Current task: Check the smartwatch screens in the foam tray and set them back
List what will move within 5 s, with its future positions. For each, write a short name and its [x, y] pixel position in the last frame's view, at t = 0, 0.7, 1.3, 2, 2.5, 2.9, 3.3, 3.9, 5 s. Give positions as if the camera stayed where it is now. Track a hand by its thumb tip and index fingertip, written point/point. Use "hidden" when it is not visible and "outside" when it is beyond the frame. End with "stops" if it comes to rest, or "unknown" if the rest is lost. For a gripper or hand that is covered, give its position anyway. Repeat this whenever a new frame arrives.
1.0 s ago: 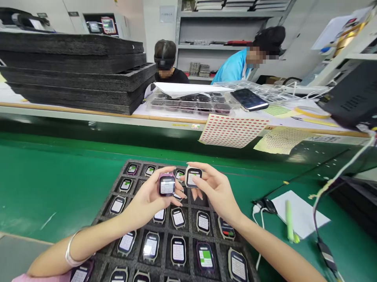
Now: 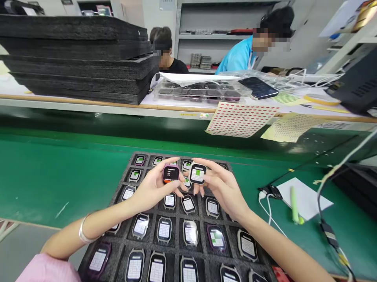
purple smartwatch: [171, 175] [177, 172] [188, 182] [208, 187] [206, 172] stops
silver smartwatch: [198, 173] [200, 174] [219, 181] [229, 191] [224, 175] stops
black foam tray of smartwatches: [178, 215] [178, 215] [178, 215] [178, 215] [179, 213] [178, 196] stops
silver smartwatch: [213, 207] [213, 207] [213, 207] [213, 207] [213, 207] [213, 207] [213, 207] [211, 192] [173, 156]
silver smartwatch: [236, 212] [236, 212] [236, 212] [236, 212] [236, 212] [236, 212] [236, 212] [229, 193] [203, 156]
left hand: [183, 181]/[181, 159] [189, 179]/[188, 156] [202, 196]/[194, 162] [209, 203]/[209, 180] [138, 177]/[129, 167] [144, 169]/[133, 156] [205, 192]/[206, 185] [208, 197]/[211, 187] [180, 166]/[180, 149]
right hand: [201, 174]/[193, 159] [199, 182]/[195, 160] [218, 190]/[214, 166] [232, 198]/[226, 176] [231, 194]/[233, 178] [224, 180]/[229, 165] [234, 202]/[228, 188] [231, 201]/[227, 188] [202, 165]/[200, 145]

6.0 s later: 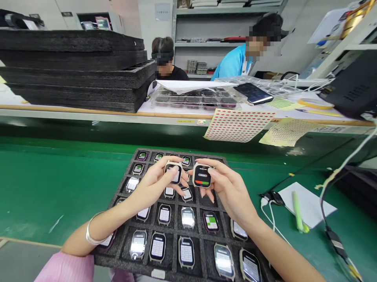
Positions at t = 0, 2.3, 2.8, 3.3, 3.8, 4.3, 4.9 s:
silver smartwatch: [173, 173] hidden hidden [136, 186] [173, 178] [172, 176] [169, 176]
silver smartwatch: [202, 175] hidden [219, 173] [198, 174] [202, 171] [196, 170] [197, 175]

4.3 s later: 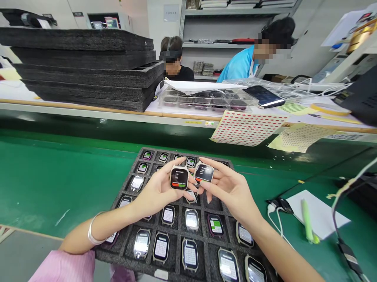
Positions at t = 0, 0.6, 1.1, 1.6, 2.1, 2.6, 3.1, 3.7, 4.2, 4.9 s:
silver smartwatch: [179, 178] [177, 177] [175, 174] [186, 183] [213, 200] hidden hidden hidden [210, 201] [210, 201]
silver smartwatch: [204, 173] [206, 178] [203, 177] [217, 193] [229, 203] hidden hidden hidden hidden hidden
silver smartwatch: [175, 192] [175, 192] [175, 192] [175, 192] [175, 192] [175, 192] [173, 191] [175, 166] [180, 172] [179, 177]
silver smartwatch: [191, 197] [191, 197] [191, 197] [191, 197] [191, 197] [191, 197] [189, 192] [205, 176] [206, 174] [208, 182]
left hand: [191, 189]/[188, 156] [187, 178]/[189, 158] [188, 188]/[183, 153] [198, 199]/[190, 159] [219, 212]/[217, 197] [173, 193]/[178, 188] [174, 199]/[174, 187] [185, 179]/[182, 163] [184, 181]/[187, 161] [184, 179]/[189, 160]
right hand: [202, 181]/[199, 158] [207, 175]/[200, 163] [199, 188]/[196, 161] [216, 204]/[212, 181] [237, 211]/[229, 193] [199, 203]/[193, 194] [190, 201]/[185, 185] [199, 186]/[200, 164] [207, 175]/[201, 160] [209, 180]/[204, 164]

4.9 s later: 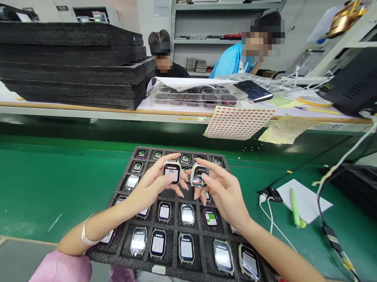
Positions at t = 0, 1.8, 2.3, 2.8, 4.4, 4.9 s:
silver smartwatch: [171, 173] hidden hidden [129, 182] hidden hidden
silver smartwatch: [200, 176] hidden hidden [193, 170] [187, 185] [186, 184]

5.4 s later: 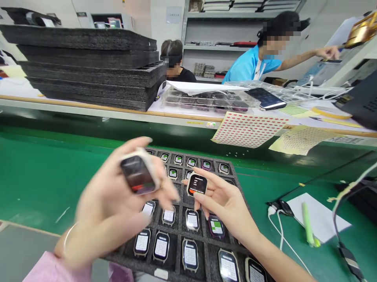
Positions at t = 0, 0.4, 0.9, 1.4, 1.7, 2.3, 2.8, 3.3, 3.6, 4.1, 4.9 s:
silver smartwatch: [139, 173] [175, 176] [174, 172] [176, 173] [175, 175] [174, 172] [172, 179] [171, 190] stops
silver smartwatch: [197, 186] [200, 182] [201, 183] [202, 184] [204, 186] [200, 186] [193, 190] [189, 194] hidden hidden [191, 194]
silver smartwatch: [137, 182] [137, 182] [137, 182] [137, 182] [137, 182] [137, 182] [137, 182] [137, 182] [137, 182] [135, 181] [162, 161]
silver smartwatch: [154, 188] [154, 188] [154, 188] [154, 188] [154, 188] [154, 188] [154, 188] [154, 188] [154, 188] [153, 185] [189, 168]
left hand: [169, 202]/[161, 149] [186, 188]/[186, 154] [180, 173]/[184, 152] [187, 181]/[183, 152] [186, 179]/[184, 152] [187, 183]/[182, 151] [183, 192]/[178, 159] [168, 195]/[171, 179] [132, 185]/[140, 178] [133, 186]/[138, 179] [164, 167]/[167, 158]
right hand: [195, 193]/[193, 167] [201, 186]/[198, 164] [203, 188]/[198, 165] [206, 188]/[198, 165] [205, 179]/[198, 170] [197, 193]/[194, 168] [192, 198]/[187, 176] [191, 196]/[184, 185] [164, 189]/[162, 184] [153, 191]/[155, 186] [186, 177]/[182, 159]

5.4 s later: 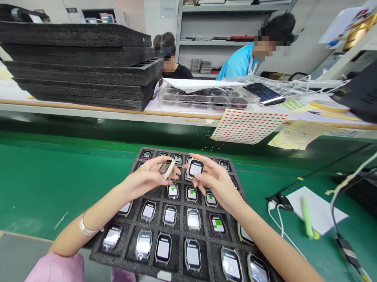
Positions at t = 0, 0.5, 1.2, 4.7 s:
silver smartwatch: [168, 168] [164, 165] [174, 174] [131, 178]
silver smartwatch: [196, 168] [198, 167] [199, 168] [202, 175]
left hand: [168, 183]/[175, 161] [171, 180]/[175, 161] [175, 181]/[182, 166] [163, 188]/[153, 146]
right hand: [194, 173]/[191, 154] [197, 171]/[193, 153] [202, 166]/[194, 153] [202, 181]/[200, 156]

